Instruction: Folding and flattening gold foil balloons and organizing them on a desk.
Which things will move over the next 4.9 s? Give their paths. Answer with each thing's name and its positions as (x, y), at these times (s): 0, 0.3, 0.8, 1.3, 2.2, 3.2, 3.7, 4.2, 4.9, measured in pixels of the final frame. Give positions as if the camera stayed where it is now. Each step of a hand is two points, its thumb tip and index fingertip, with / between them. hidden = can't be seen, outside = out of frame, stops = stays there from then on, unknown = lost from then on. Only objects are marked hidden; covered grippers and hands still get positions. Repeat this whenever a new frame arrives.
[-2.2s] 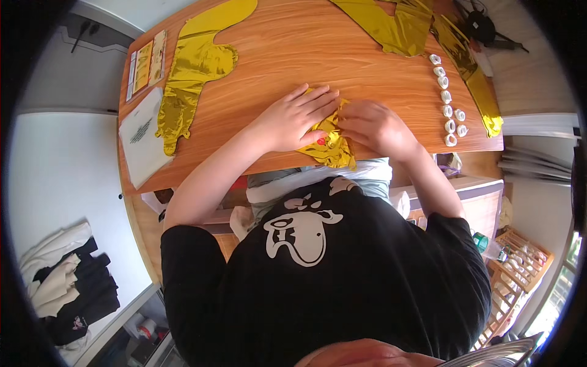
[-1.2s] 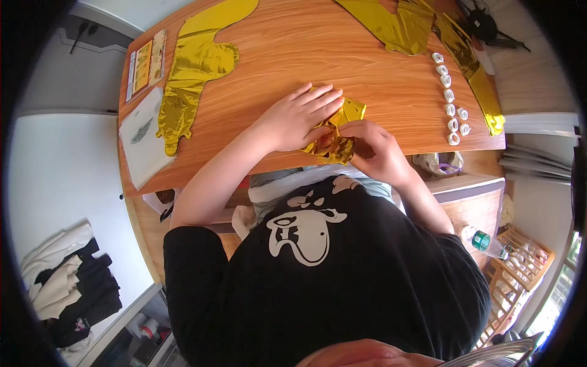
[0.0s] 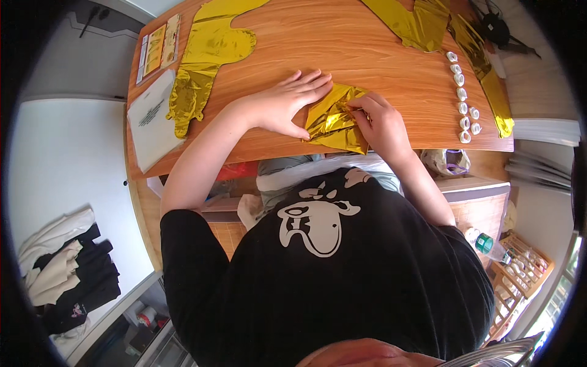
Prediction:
folded gold foil balloon: (337, 117) (336, 118) (338, 114) (342, 114) (342, 104) (340, 107) (334, 102) (336, 106) (342, 105)
left hand: (304, 134)/(332, 82) (301, 136)/(330, 80) (340, 165)/(342, 125) (341, 171)/(342, 125) (339, 130)/(360, 92) (334, 112)/(361, 90) (328, 78)/(338, 73) (338, 94)/(348, 71) (340, 111)/(361, 79)
right hand: (356, 110)/(354, 104) (355, 110)/(352, 102) (355, 110)/(352, 100) (364, 133)/(357, 119) (344, 133)/(344, 118) (357, 114)/(358, 101) (366, 102)/(362, 84) (357, 104)/(348, 94) (379, 108)/(380, 94)

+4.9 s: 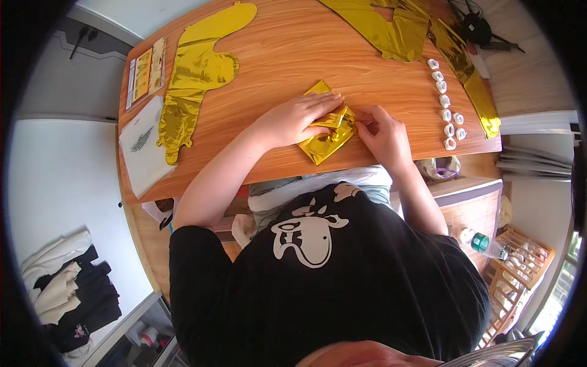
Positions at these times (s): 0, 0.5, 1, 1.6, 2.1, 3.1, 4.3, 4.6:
left hand: (324, 130)/(343, 97) (325, 132)/(342, 102) (328, 136)/(344, 111) (327, 136)/(342, 113) unknown
right hand: (362, 124)/(362, 110) (363, 130)/(359, 121) (353, 156)/(356, 132) (369, 130)/(372, 124) (371, 126)/(369, 121) (355, 146)/(352, 123) (345, 122)/(342, 115) (334, 125)/(336, 118)

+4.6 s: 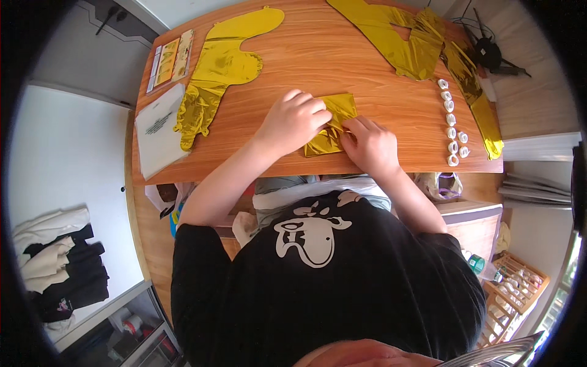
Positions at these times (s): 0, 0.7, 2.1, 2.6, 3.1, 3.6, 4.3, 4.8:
left hand: (323, 126)/(325, 119) (299, 125)/(288, 105) (317, 120)/(319, 98) (316, 117)/(311, 100) (315, 116)/(308, 96) (311, 112)/(302, 89) (311, 122)/(306, 104) (307, 131)/(292, 109)
right hand: (345, 132)/(347, 125) (341, 126)/(341, 114) (344, 106)/(356, 114) (344, 106)/(357, 114) (345, 107)/(357, 114) (345, 107)/(357, 114) (343, 113)/(352, 117) (340, 114)/(351, 119)

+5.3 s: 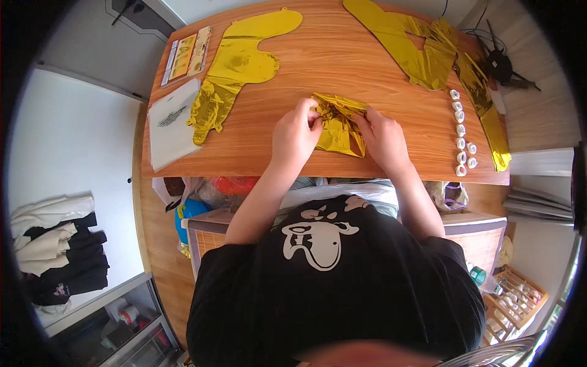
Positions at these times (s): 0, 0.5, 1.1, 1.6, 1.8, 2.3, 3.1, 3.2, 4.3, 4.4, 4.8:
left hand: (321, 120)/(314, 105) (325, 122)/(325, 108) (314, 136)/(306, 121) (313, 136)/(307, 121) (312, 136)/(310, 125) (308, 142)/(305, 132) (311, 148)/(307, 136) (312, 148)/(309, 139) (309, 154)/(305, 149) (308, 161)/(304, 153) (305, 167)/(303, 156)
right hand: (357, 117)/(367, 123) (355, 119)/(363, 120) (345, 139)/(341, 121) (345, 137)/(341, 119) (346, 136)/(341, 119) (346, 136)/(341, 120) (345, 138)/(341, 121) (346, 138)/(341, 121) (333, 145)/(314, 136) stops

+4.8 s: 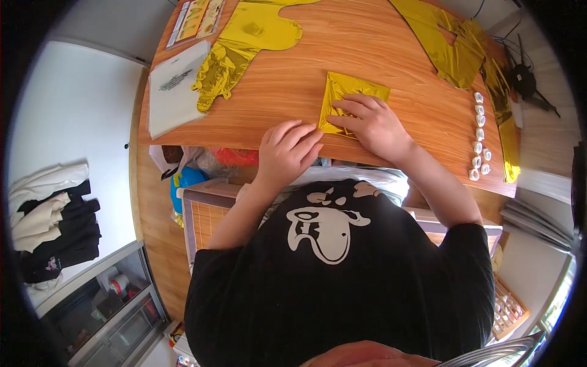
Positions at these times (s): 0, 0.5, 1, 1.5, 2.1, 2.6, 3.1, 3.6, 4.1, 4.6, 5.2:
folded gold foil balloon: (352, 103) (353, 103) (346, 105) (345, 108) (351, 113) (381, 126) (403, 136) (405, 142) (405, 138) (485, 181) (500, 230)
printed card with gray back: (196, 18) (196, 18) (196, 18) (196, 18) (196, 18) (196, 18) (197, 18) (193, 18) (281, 37) (361, 98) (361, 98)
left hand: (317, 146)/(317, 134) (321, 147)/(319, 126) (330, 152)/(322, 140) (327, 162)/(326, 143) (253, 329)/(310, 275) (212, 5)/outside (223, 19)/(213, 20) (210, 18)/(205, 17) (222, 45)/(225, 31) (340, 119)/(332, 95) (477, 169)/(477, 160)
right hand: (354, 126)/(333, 117) (350, 125)/(332, 115) (354, 130)/(349, 120) (339, 162)/(343, 125) (346, 161)/(340, 135) (375, 164)/(368, 146) (408, 171)/(395, 155) (410, 176)/(397, 160) (417, 174)/(411, 157) (487, 204)/(486, 204) (495, 250)/(500, 243)

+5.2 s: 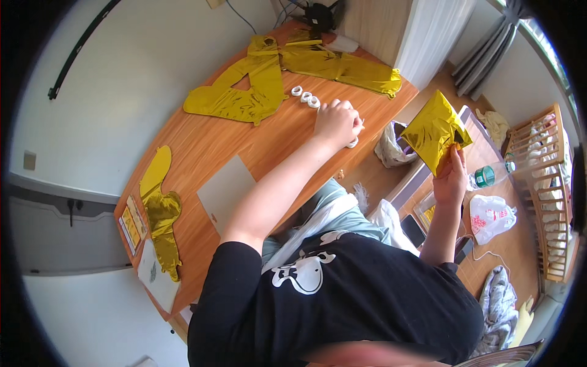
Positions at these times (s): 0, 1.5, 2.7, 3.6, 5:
folded gold foil balloon: (437, 131) (241, 192) (243, 192) (235, 196) (246, 187)
left hand: (360, 129)/(353, 125) (246, 209)/(228, 181) (249, 225)/(238, 186) (245, 224)/(213, 188) (252, 185)/(222, 168)
right hand: (453, 148)/(450, 138) (249, 180)/(235, 161) (244, 195)/(233, 156) (236, 217)/(223, 180) (247, 172)/(238, 146)

